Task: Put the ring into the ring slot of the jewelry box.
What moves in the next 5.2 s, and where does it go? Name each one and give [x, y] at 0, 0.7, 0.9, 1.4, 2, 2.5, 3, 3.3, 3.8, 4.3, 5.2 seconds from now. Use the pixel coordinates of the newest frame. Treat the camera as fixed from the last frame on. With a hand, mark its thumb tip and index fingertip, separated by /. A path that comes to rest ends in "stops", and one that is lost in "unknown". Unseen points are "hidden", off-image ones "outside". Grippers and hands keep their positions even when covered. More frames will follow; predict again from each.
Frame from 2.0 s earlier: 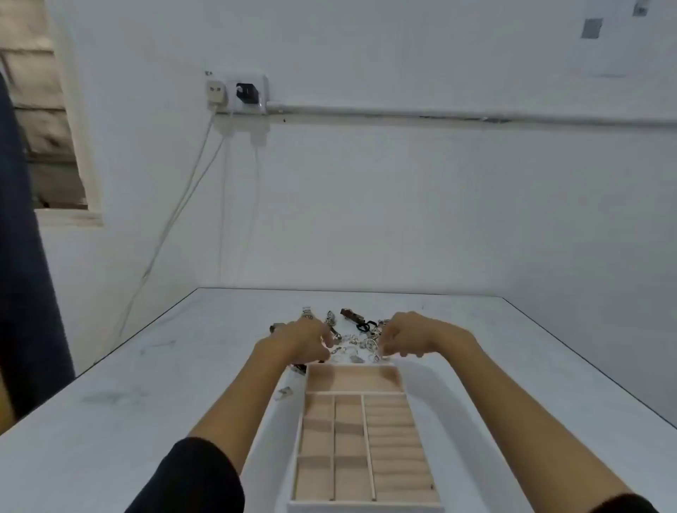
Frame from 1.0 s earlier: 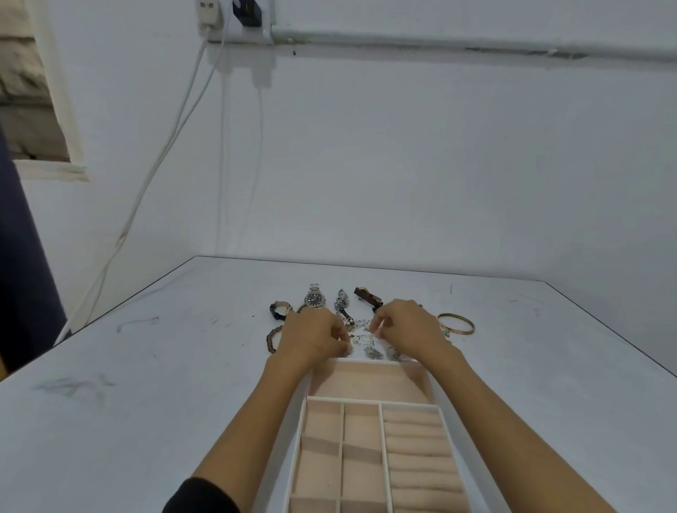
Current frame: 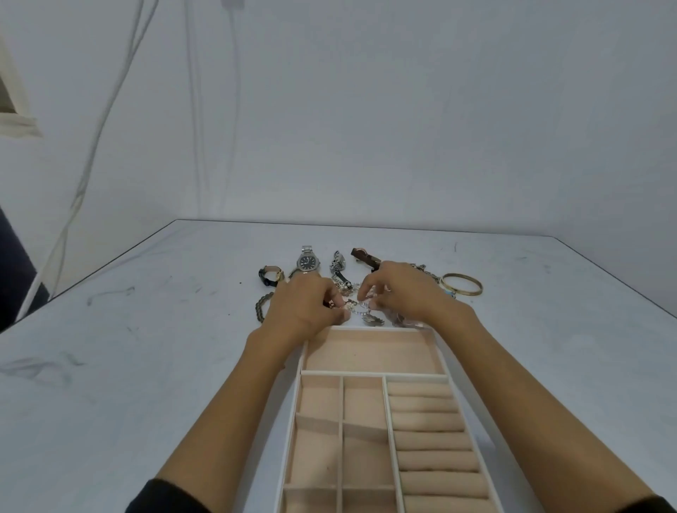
thin metal ring: hidden [369, 290] [373, 287] [418, 375] [436, 394] stops
thin metal ring: hidden [357, 303] [367, 297] [391, 362] [399, 377] [399, 383] [397, 387] [400, 394] stops
left hand: [350, 309]/[342, 308] [361, 296]/[350, 295] [377, 295]/[363, 291] [395, 359]/[391, 352] [408, 371]/[402, 365] [412, 377]/[404, 372] [408, 380]/[403, 377] [410, 389]/[405, 383] [411, 391]/[413, 390] [402, 391]/[410, 391] [393, 311]/[389, 308]
right hand: [368, 302]/[357, 297] [366, 296]/[372, 288] [371, 290]/[380, 280] [417, 377]/[423, 369] [430, 396]/[436, 394] [434, 388]/[438, 384] [430, 384]/[436, 383] [453, 354]/[437, 335] [456, 371]/[441, 332] [456, 370]/[441, 331] [438, 327]/[437, 326]

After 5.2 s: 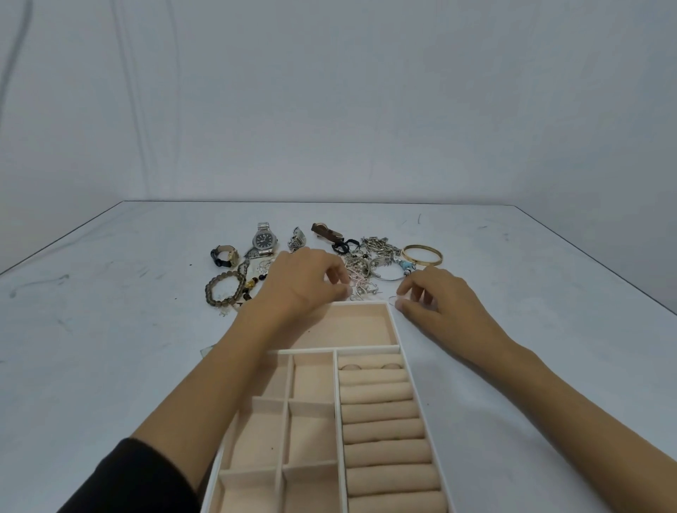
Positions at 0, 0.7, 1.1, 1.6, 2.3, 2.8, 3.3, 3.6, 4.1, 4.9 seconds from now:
thin silver ring: [395, 301] [401, 302] [401, 303] [401, 303] [406, 302] [395, 375] [394, 381] stops
thin silver ring: hidden hidden hidden [347, 292] [333, 268] [314, 275] [315, 279] [316, 280] [316, 280] [363, 356]
left hand: [351, 284]/[348, 281] [350, 287]/[346, 283] [346, 290]/[344, 287] [348, 290]/[339, 286] [327, 267]/[331, 260] [308, 274]/[313, 266] [309, 278]/[316, 272] [309, 280]/[317, 272] [311, 282]/[318, 273] [361, 363]/[364, 348]
right hand: [396, 298]/[395, 296] [403, 300]/[398, 304] [404, 301]/[399, 304] [404, 300]/[400, 303] [408, 298]/[402, 292] [394, 372]/[396, 374] [402, 360]/[391, 366] [394, 364]/[391, 369] [392, 371]/[387, 367] [411, 341]/[413, 300]

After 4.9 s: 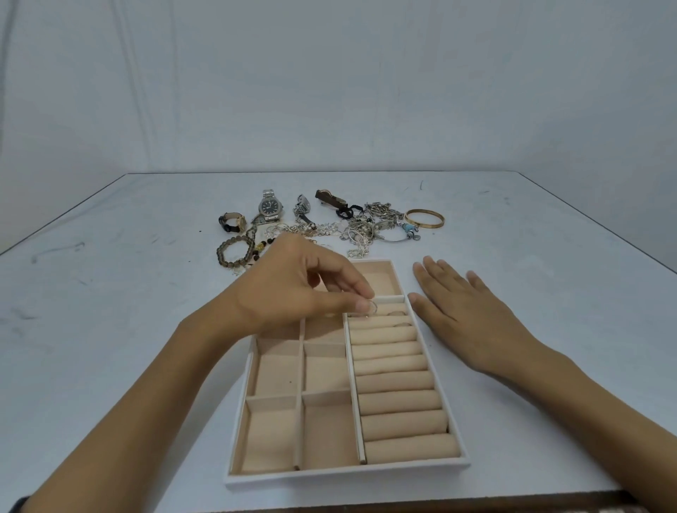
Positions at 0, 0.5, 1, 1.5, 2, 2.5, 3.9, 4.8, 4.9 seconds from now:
thin silver ring: [369, 308] [363, 326] stops
thin metal band ring: hidden hidden hidden hidden hidden hidden [281, 223] [353, 262] [373, 284]
thin metal band ring: hidden hidden hidden hidden hidden hidden [263, 214] [329, 237] [331, 243]
left hand: [369, 307]/[372, 295] [368, 324]/[375, 319] [357, 319]/[371, 323] [360, 322]/[374, 326] [302, 236]/[315, 236] [264, 219]/[280, 210] [258, 211]/[265, 208] [325, 230]/[330, 225] [330, 238]/[335, 231]
right hand: [414, 294]/[415, 258] [412, 293]/[413, 258] [413, 294]/[414, 258] [412, 294]/[413, 259] [409, 286]/[413, 268] [385, 219]/[378, 221] [285, 216]/[284, 219] [362, 258]/[353, 253] [380, 276]/[368, 270]

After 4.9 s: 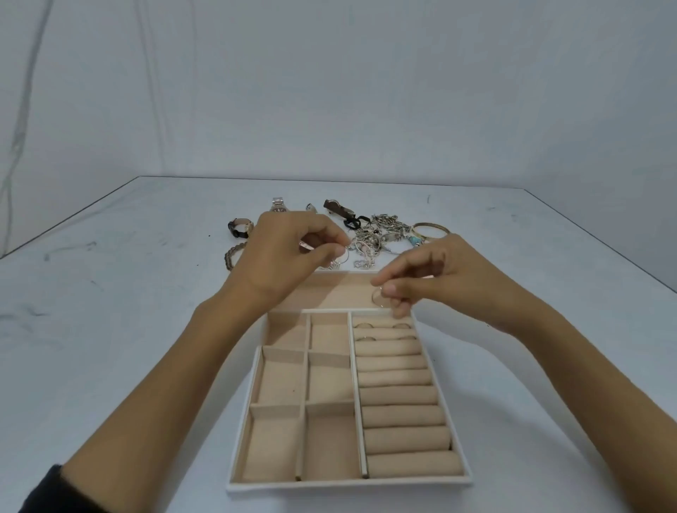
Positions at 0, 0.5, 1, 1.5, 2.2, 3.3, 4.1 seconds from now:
thin metal band ring: [381, 297] [414, 349] [411, 355] stops
thin metal band ring: [341, 255] [330, 261] [331, 262] [332, 264] [352, 281] [371, 354] [374, 354]
left hand: [339, 250]/[344, 243] [330, 254]/[338, 247] [331, 257]/[339, 250] [332, 259]/[339, 252] [356, 280]/[359, 267] [384, 356]/[387, 349] [387, 355]/[389, 347]
right hand: [388, 290]/[376, 283] [409, 345]/[403, 341] [410, 340]/[396, 328] [404, 353]/[397, 337] [418, 301]/[414, 273] stops

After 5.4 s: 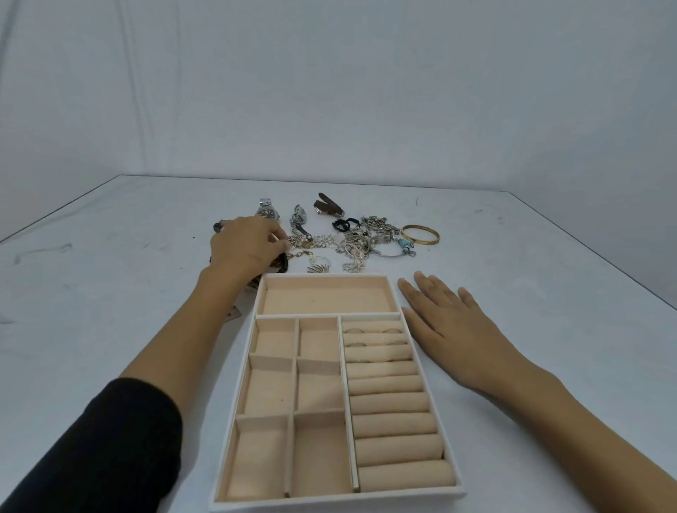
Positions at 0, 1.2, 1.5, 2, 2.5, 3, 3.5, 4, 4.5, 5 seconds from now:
left hand: [289, 237]/[285, 235] [270, 248]/[280, 241] [271, 249]/[279, 243] [278, 246]/[272, 245] [282, 250]/[268, 252] [288, 255]/[275, 257] [287, 251]/[276, 250] [282, 243]/[274, 240] [288, 242]/[280, 240] [290, 244]/[280, 243]
right hand: [401, 304]/[400, 273] [375, 240]/[357, 233] [374, 241]/[359, 232] [345, 264]/[345, 254] [368, 245]/[363, 240] [369, 230]/[366, 228] [360, 248]/[339, 226] [378, 238]/[365, 235] [350, 229]/[351, 221] [360, 213]/[348, 214]

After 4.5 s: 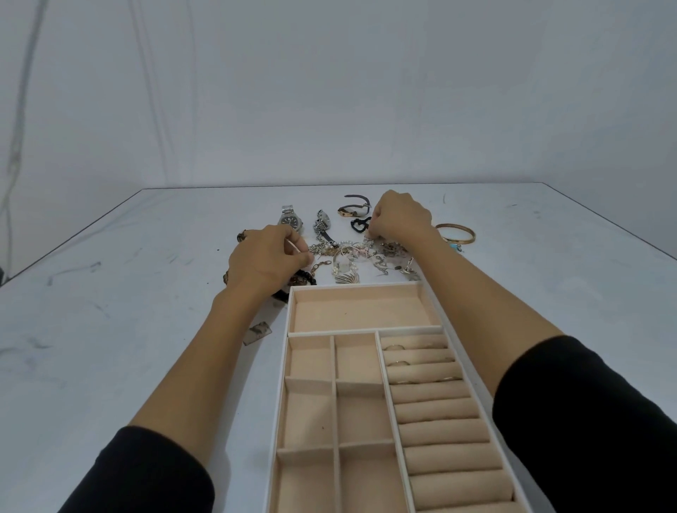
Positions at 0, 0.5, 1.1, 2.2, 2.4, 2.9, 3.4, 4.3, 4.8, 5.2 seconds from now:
thin ring with small stone: hidden hidden [373, 227] [432, 361] [457, 377] [456, 399] [462, 400] stops
thin gold-toned ring: [309, 257] [311, 258] [313, 257] [371, 290] [374, 293] [370, 296] [370, 297] [401, 334] [414, 397] [410, 403]
left hand: [313, 252]/[305, 250] [315, 254]/[306, 253] [316, 252]/[308, 252] [368, 287]/[367, 278] [372, 291]/[370, 280] [369, 294]/[368, 283] [369, 296]/[369, 286] [404, 334]/[398, 320] [423, 404]/[422, 386] [417, 376]/[422, 369]
right hand: [376, 234]/[376, 225] [386, 216]/[373, 218] [379, 222]/[384, 228] [434, 359]/[431, 347] [456, 378]/[452, 368] [456, 397]/[449, 392] [452, 384]/[447, 379] [469, 351]/[454, 304] stops

